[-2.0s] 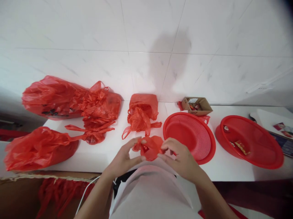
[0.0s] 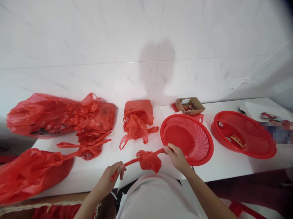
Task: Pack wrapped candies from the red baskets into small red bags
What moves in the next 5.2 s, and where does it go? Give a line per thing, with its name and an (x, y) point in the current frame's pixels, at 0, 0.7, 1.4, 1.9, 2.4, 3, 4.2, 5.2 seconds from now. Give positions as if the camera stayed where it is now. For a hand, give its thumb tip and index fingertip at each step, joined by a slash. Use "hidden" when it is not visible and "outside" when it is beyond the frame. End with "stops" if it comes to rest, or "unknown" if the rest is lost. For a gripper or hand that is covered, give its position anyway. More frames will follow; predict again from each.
small red plastic bag: (149, 161) (135, 172) (140, 173) (139, 166) (142, 163) (98, 166) (89, 161) (89, 161)
small red plastic bag: hidden hidden hidden hidden hidden (134, 129) (135, 129) (139, 135)
red plastic basket: (187, 139) (187, 139) (187, 139) (187, 139) (187, 139) (187, 139) (175, 131) (244, 129)
red plastic basket: (244, 134) (244, 134) (244, 134) (244, 134) (244, 134) (244, 134) (244, 134) (215, 188)
left hand: (123, 166)/(120, 179) (127, 166)/(130, 170) (130, 164)/(130, 173) (121, 170)/(122, 172) (138, 163)/(138, 153) (91, 166)/(94, 162) (127, 148)/(126, 149) (132, 152)/(133, 151)
right hand: (165, 146)/(171, 154) (145, 171)/(144, 168) (153, 165)/(152, 163) (153, 157)/(156, 161) (151, 155)/(154, 159) (152, 160)/(153, 162) (167, 149)/(165, 147) (182, 178)/(182, 167)

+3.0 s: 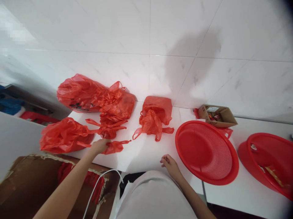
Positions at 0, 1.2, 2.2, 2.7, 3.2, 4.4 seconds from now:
small red plastic bag: (114, 147) (106, 140) stops
small red plastic bag: (150, 123) (151, 124) (154, 131) (160, 142) (168, 143) (163, 156)
red plastic basket: (206, 152) (195, 139) (292, 161) stops
red plastic basket: (269, 163) (269, 163) (235, 216) (237, 214) (237, 213) (227, 172)
left hand: (108, 145)/(111, 143) (140, 139)/(139, 140) (143, 144)/(144, 144) (151, 138)/(149, 141) (156, 138)/(157, 140) (142, 148)/(139, 138)
right hand: (163, 159)/(163, 161) (182, 154)/(180, 151) (191, 188)/(193, 178) unknown

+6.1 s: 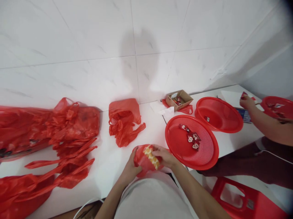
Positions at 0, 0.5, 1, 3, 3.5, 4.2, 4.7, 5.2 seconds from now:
small red plastic bag: (146, 162) (149, 160) (151, 159) (147, 158) stops
dark red wrapped candies: (185, 128) (185, 128) (184, 127) (138, 156) stops
red and white wrapped candies: (195, 145) (195, 145) (195, 145) (185, 137) (179, 139) (175, 134) (150, 151) (139, 157)
left hand: (141, 168)/(137, 147) (136, 170)/(132, 149) (138, 165)/(137, 149) (133, 159)/(127, 149) (131, 164)/(124, 154) (131, 161)/(131, 165) (130, 158)/(131, 161) (127, 158)/(129, 158)
right hand: (151, 152)/(149, 148) (151, 158)/(150, 155) (180, 128)/(182, 123) (182, 137)/(184, 133) (183, 139)/(181, 138) (172, 135)/(172, 134) (148, 157)/(147, 149) unknown

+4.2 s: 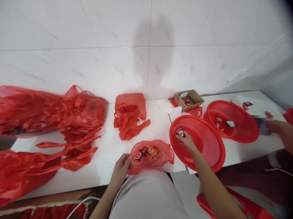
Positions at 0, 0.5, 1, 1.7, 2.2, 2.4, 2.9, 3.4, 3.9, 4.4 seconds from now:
small red plastic bag: (150, 156) (149, 156) (149, 156) (147, 160) (144, 157) (142, 157) (141, 160) (133, 182) (132, 165) (137, 169)
gold and red snack packet: (153, 151) (153, 151) (153, 151) (153, 151) (151, 153) (150, 154) (146, 156) hidden hidden hidden
dark red wrapped candies: (141, 153) (141, 153) (141, 153) (141, 153) (129, 167) (127, 168) (115, 179) hidden hidden hidden
red and white wrapped candies: (181, 134) (153, 149) (141, 153) (141, 153) (139, 158) (138, 159) (133, 163) hidden hidden hidden
left hand: (133, 156)/(132, 160) (132, 152)/(132, 155) (129, 152)/(131, 152) (129, 164)/(130, 169) (113, 168)/(112, 173) (105, 158)/(105, 161) (112, 168)/(114, 170) (141, 180)/(149, 175) (136, 165)/(139, 170) (130, 166)/(137, 158)
right hand: (177, 135)/(177, 134) (150, 154)/(149, 146) unknown

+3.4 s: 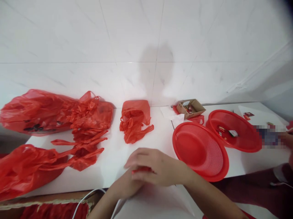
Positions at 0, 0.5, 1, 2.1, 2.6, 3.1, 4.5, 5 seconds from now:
small red plastic bag: (143, 171) (142, 158) (144, 166) (151, 166) (148, 168) (147, 168) (143, 161) (118, 170)
left hand: (149, 172)/(156, 169) (145, 159)/(147, 165) (138, 162)/(144, 155) (149, 169)/(156, 164) (139, 158)/(145, 157) (136, 158)/(133, 169) (128, 155)/(126, 149) unknown
right hand: (136, 175)/(126, 169) (148, 176)/(144, 172) (145, 159)/(142, 163) (155, 154)/(153, 156) (156, 147)/(154, 151) (157, 149)/(156, 154) (162, 147)/(160, 143) unknown

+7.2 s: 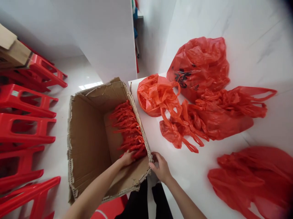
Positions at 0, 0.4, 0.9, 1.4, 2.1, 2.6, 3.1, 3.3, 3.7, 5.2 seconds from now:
small red plastic bag: (172, 134) (172, 134) (167, 143) (113, 119) (114, 111) stops
small red plastic bag: (137, 152) (135, 153) (132, 154) stops
small red plastic bag: (181, 125) (181, 125) (181, 125) (181, 125) (181, 125) (183, 128) (149, 144) (119, 139) (111, 121) (107, 116)
left hand: (136, 151)/(135, 149) (149, 139)/(153, 137) (153, 139)/(157, 136) (106, 123)/(104, 122) (170, 136)/(176, 137) (183, 125)/(184, 125) (147, 134)/(146, 134) (119, 134)/(117, 135) (105, 117)/(106, 115) (106, 116)/(104, 114)

